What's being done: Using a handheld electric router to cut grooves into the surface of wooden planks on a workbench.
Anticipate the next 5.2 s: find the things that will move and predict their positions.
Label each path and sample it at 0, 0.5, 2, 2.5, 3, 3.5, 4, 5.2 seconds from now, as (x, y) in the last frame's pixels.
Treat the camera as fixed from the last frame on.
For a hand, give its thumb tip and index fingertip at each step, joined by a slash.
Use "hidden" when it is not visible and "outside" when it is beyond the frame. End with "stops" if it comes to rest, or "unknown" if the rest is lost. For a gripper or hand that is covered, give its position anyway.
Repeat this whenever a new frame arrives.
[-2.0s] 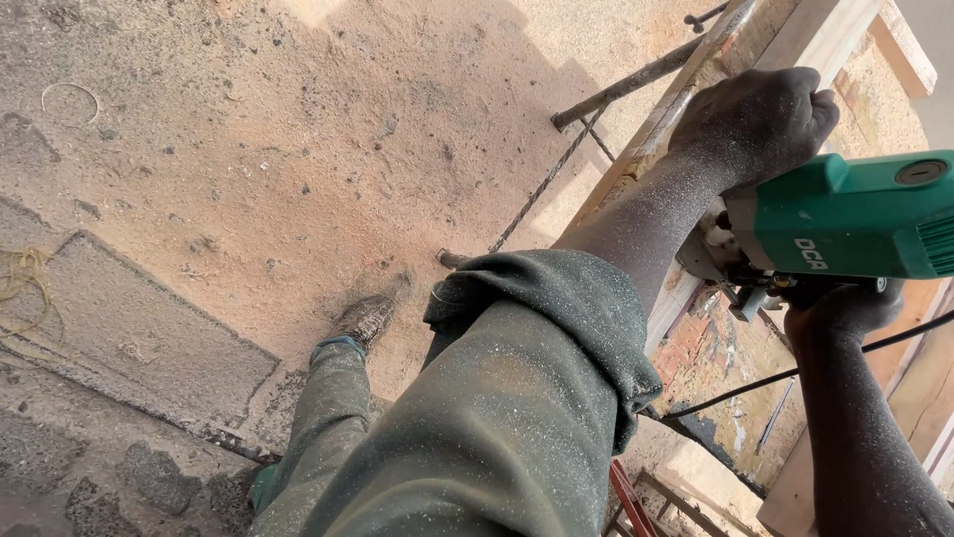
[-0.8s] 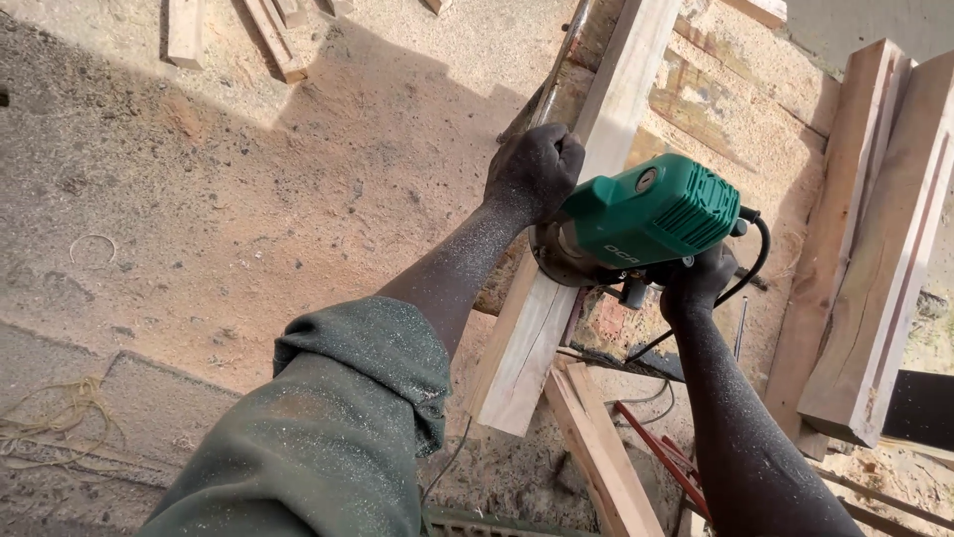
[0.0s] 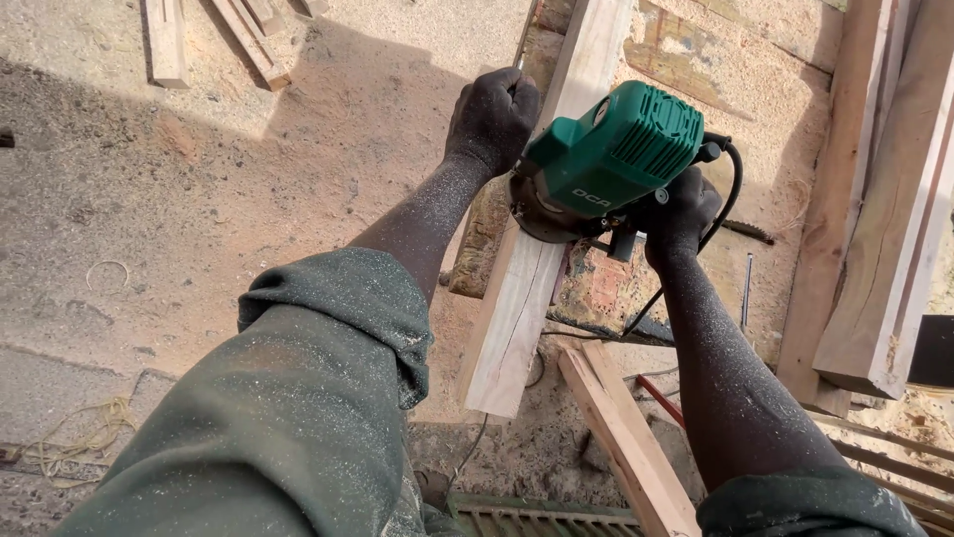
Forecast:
green electric router: (608, 161) (601, 197) (630, 104) (626, 133) (614, 175) (602, 191) (594, 180) (615, 107)
left hand: (524, 74)/(509, 110) (515, 111)/(507, 145) (547, 19)/(537, 51) (534, 47)/(528, 77) (521, 88)/(520, 113) (508, 100)/(511, 128) (508, 88)/(503, 122) (538, 23)/(522, 54)
right hand: (689, 168)/(684, 181) (681, 198)/(671, 219) (683, 115)/(684, 131) (690, 146)/(688, 165) (675, 191)/(675, 205) (675, 202)/(672, 213) (678, 194)/(672, 203) (686, 112)/(685, 144)

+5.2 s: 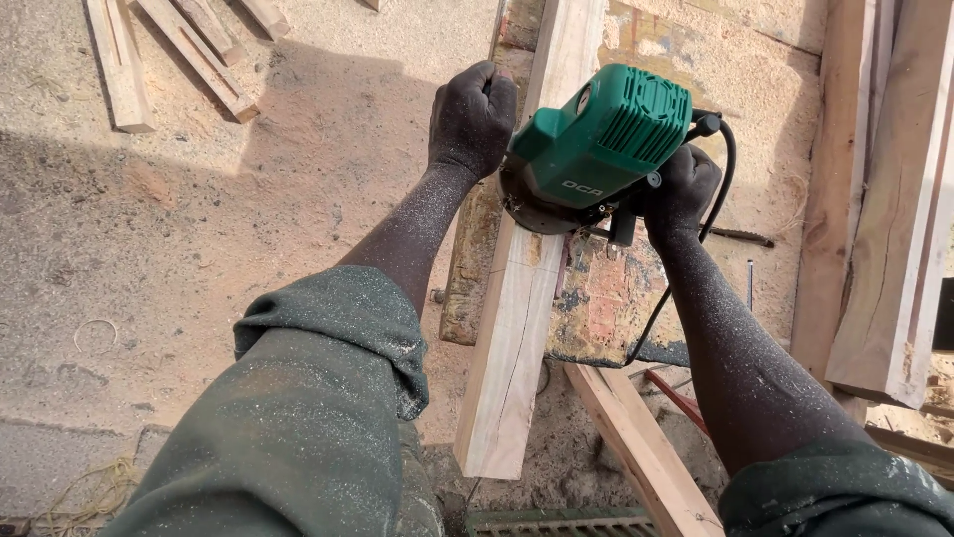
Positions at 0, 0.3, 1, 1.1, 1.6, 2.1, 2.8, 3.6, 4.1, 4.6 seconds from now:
green electric router: (596, 151) (596, 168) (576, 237) (573, 222) (592, 149) (580, 206) (581, 185) (619, 142) (616, 203) (626, 192)
long pale wooden plank: (531, 239) (531, 239) (531, 239) (531, 239) (531, 239) (531, 239) (531, 239) (531, 239) (531, 239) (544, 136)
left hand: (502, 74)/(489, 106) (498, 87)/(486, 123) (478, 163)/(479, 195) (478, 149)/(479, 180) (503, 71)/(489, 108) (483, 136)/(485, 167) (493, 110)/(490, 140) (519, 35)/(515, 78) (437, 334)/(418, 358) (475, 345)/(508, 367)
right hand: (673, 145)/(676, 181) (676, 161)/(675, 195) (677, 230)/(681, 260) (664, 217)/(652, 237) (676, 153)/(676, 182) (667, 210)/(651, 224) (664, 189)/(643, 201) (693, 144)/(693, 170) (682, 218)/(672, 218) (691, 203)/(690, 218)

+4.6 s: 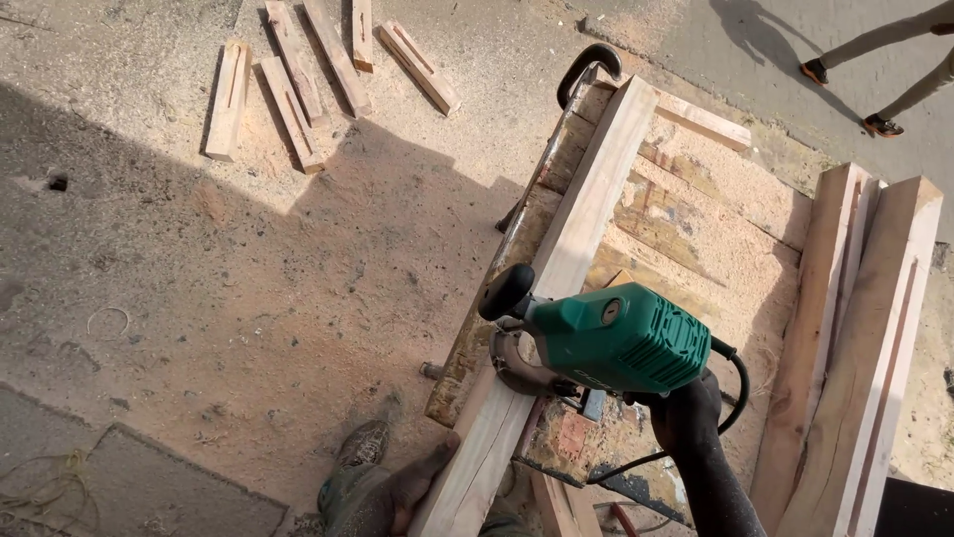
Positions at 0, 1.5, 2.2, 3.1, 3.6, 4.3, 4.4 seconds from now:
green electric router: (608, 342) (610, 319) (605, 302) (583, 303) (584, 312) (555, 342) (543, 332)
long pale wooden plank: (549, 298) (521, 361) stops
left hand: (457, 436)/(480, 463) (567, 235)/(560, 267) (545, 244)/(540, 252) (523, 251)/(527, 259) (527, 250)/(529, 264) (494, 277)/(501, 283) (482, 266)/(489, 272)
right hand: (657, 365)/(654, 377) (676, 342)/(658, 357) (694, 341)/(695, 368) (664, 338)/(651, 357) (677, 349)/(657, 370) (646, 391)/(642, 412) (634, 389)/(629, 404)

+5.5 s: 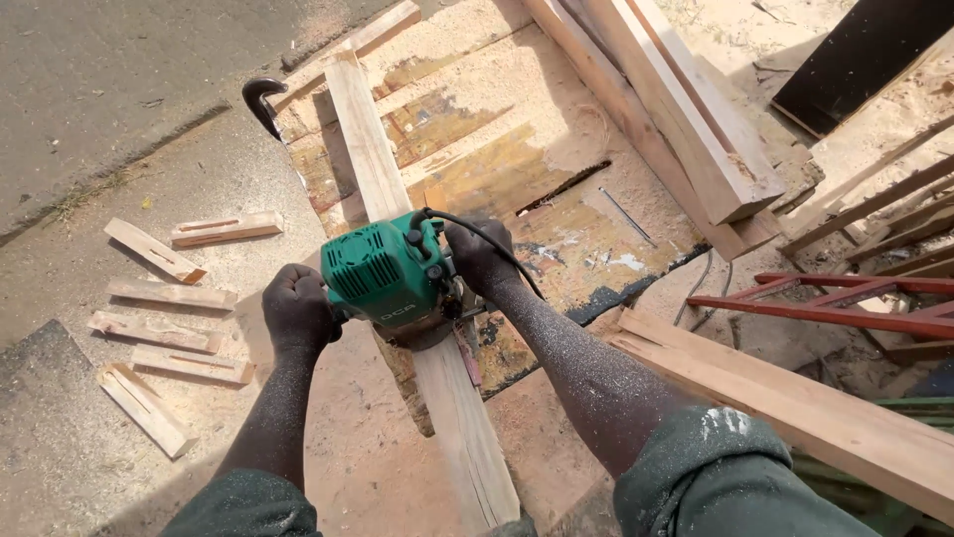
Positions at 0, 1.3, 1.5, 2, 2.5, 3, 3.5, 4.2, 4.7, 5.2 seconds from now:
green electric router: (388, 277) (329, 76) (322, 55) (323, 29) (318, 10) stops
left hand: (312, 287)/(329, 285) (258, 76)/(271, 83) (250, 56)/(260, 59) (252, 35)/(261, 51) (246, 15)/(251, 33) (247, 13)/(259, 22) (251, 14)/(264, 22) (248, 10)/(264, 18) (248, 8)/(263, 17) (258, 15)/(260, 30)
right hand: (457, 245)/(447, 235) (372, 36)/(382, 59) (362, 15)/(370, 39) outside/(367, 13) outside outside outside outside outside outside

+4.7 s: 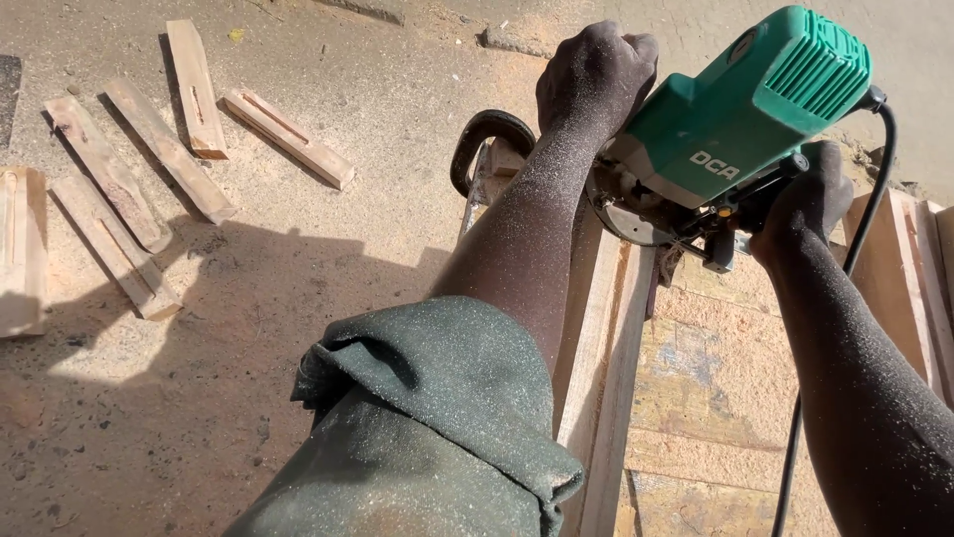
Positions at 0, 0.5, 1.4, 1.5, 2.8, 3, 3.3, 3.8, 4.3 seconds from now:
green electric router: (727, 128) (732, 146) (694, 389) (689, 459) outside outside outside hidden hidden
left hand: (627, 43)/(620, 67) (623, 61)/(605, 85) (549, 284)/(537, 303) (529, 345)/(518, 359) outside outside unknown
right hand: (816, 153)/(802, 164) (834, 161)/(810, 182) (832, 404)/(798, 431) (837, 473)/(806, 495) unknown

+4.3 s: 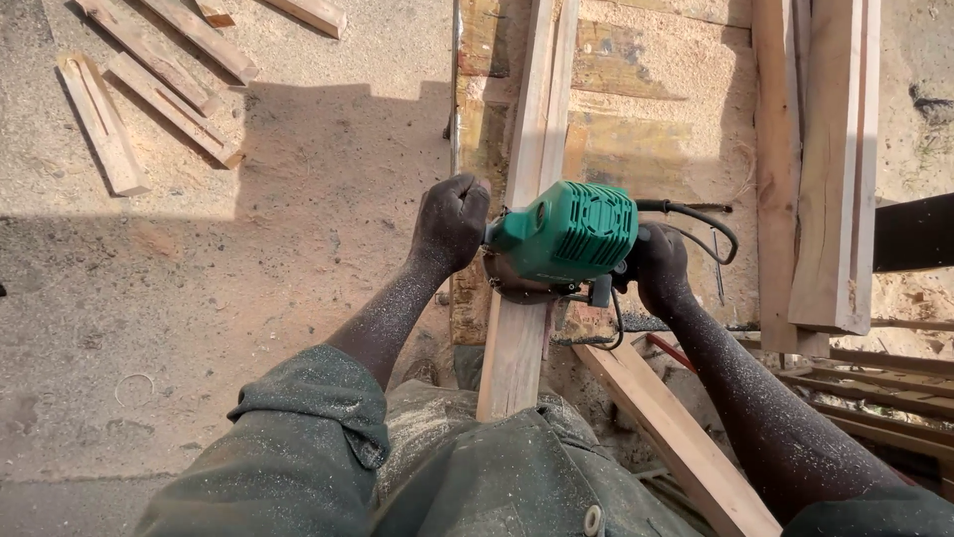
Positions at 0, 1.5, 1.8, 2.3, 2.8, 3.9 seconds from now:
green electric router: (560, 240) (551, 220) (552, 240) (544, 201) (552, 212) (589, 46)
left hand: (477, 181)/(476, 211) (470, 169)/(475, 191) (467, 189)/(471, 214) (457, 153)/(460, 175) (461, 152)/(466, 182) outside/(519, 12)
right hand: (633, 235)/(623, 258) (631, 208)/(615, 226) (633, 226)/(617, 245) (617, 188)/(603, 206) (627, 194)/(607, 222) (660, 47)/(640, 63)

